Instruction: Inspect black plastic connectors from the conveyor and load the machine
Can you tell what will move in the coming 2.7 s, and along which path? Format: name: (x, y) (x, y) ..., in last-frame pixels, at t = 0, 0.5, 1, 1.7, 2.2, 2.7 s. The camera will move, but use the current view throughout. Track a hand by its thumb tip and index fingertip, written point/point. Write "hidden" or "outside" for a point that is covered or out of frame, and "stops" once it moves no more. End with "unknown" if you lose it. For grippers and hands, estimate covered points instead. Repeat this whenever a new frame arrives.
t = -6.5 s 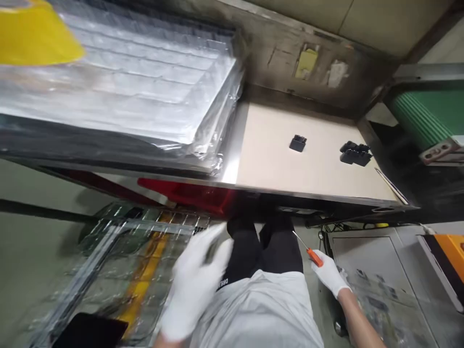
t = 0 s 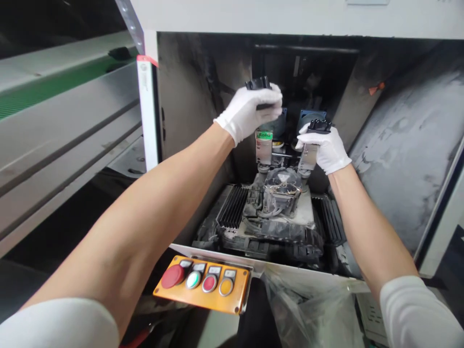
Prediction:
black plastic connector: (319, 127) (152, 307) hidden hidden hidden hidden

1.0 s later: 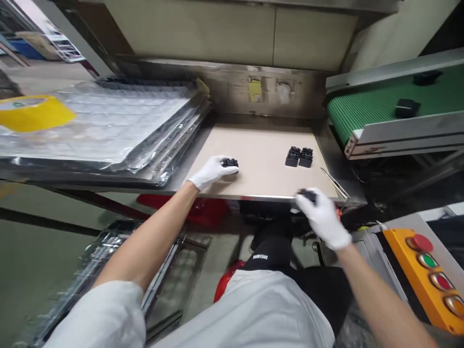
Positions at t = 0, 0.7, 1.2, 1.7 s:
black plastic connector: (307, 196) (244, 166) (244, 166) hidden
black plastic connector: (291, 160) (291, 160) (282, 170) (393, 277)
black plastic connector: (305, 161) (302, 161) (313, 180) outside
left hand: (241, 169)/(232, 168) (249, 156)/(248, 150) (285, 170)/(285, 167) (432, 274)/(414, 267)
right hand: (293, 190)/(294, 193) (292, 158)/(289, 151) (307, 176)/(311, 170) outside

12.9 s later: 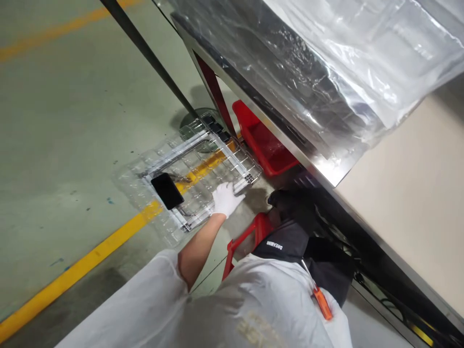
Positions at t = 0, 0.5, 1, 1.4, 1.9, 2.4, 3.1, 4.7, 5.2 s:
orange-handled screwdriver: (320, 300) (329, 307) (329, 305) (329, 306) (342, 320) (352, 344) outside outside outside
clear plastic compartment tray: (190, 178) (194, 178) (193, 179) (193, 181) (224, 181) stops
left hand: (241, 193)/(234, 182) (242, 195)/(242, 191) (240, 196)/(243, 188) (242, 197)/(242, 190) (304, 232)/(308, 224) outside outside outside unknown
right hand: (311, 298)/(317, 290) (319, 303)/(322, 294) (320, 303)/(322, 293) (319, 303)/(322, 293) (330, 319)/(328, 317) (336, 336)/(335, 327) outside unknown

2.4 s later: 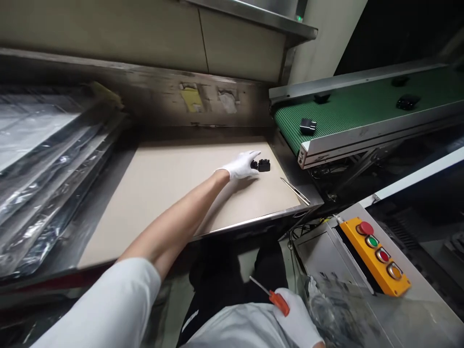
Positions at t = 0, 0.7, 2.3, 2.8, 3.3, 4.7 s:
orange-handled screwdriver: (276, 300) (321, 248) (305, 219) stops
black plastic connector: (308, 127) (308, 127) hidden hidden (303, 236) (273, 236)
black plastic connector: (321, 98) (321, 98) (321, 98) (321, 98) (314, 92) (233, 244)
left hand: (258, 173)/(259, 153) (291, 138)/(298, 111) (275, 242)/(294, 228) (315, 103)/(315, 92) (314, 105)/(320, 96) (246, 249)/(237, 213)
right hand: (278, 309)/(274, 303) (307, 249)/(306, 243) unknown

